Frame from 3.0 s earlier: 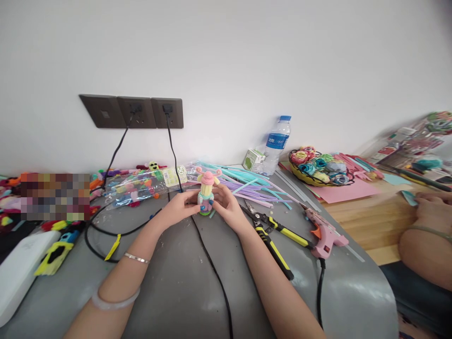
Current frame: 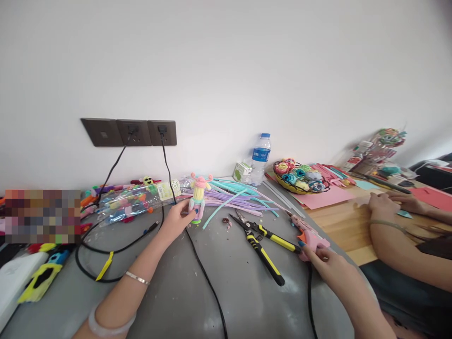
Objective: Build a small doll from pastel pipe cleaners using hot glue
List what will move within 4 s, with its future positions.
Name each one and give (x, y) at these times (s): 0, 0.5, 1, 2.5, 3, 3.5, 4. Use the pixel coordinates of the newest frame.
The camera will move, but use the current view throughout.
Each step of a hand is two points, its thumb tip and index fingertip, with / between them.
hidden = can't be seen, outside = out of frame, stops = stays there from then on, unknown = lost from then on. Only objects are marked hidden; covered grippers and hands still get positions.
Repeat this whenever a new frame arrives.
pastel pipe cleaner doll: (198, 199) (203, 203) (206, 212) (207, 212) (207, 212) (207, 213) (201, 200)
pink hot glue gun: (311, 240) (349, 236) (249, 225) (235, 230) (236, 230) (240, 229) (241, 229)
left hand: (199, 211)/(200, 203) (202, 216)/(205, 209) (204, 219)/(206, 221) (205, 222)/(207, 222) (205, 221)/(207, 223) (204, 221)/(207, 221) (199, 213)/(201, 207)
right hand: (302, 245)/(319, 266) (321, 247)/(322, 253) (246, 239)/(230, 239) (230, 240)/(228, 249) (228, 241)/(228, 252) (233, 239)/(228, 244) (235, 240)/(228, 246)

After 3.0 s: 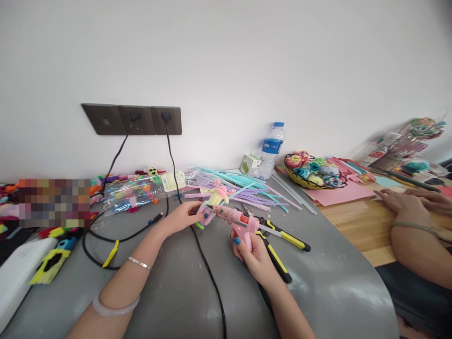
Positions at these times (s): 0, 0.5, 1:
pastel pipe cleaner doll: (212, 205) (212, 206) (206, 192)
left hand: (209, 214)/(212, 216) (209, 214)/(212, 214) (204, 205)/(206, 200)

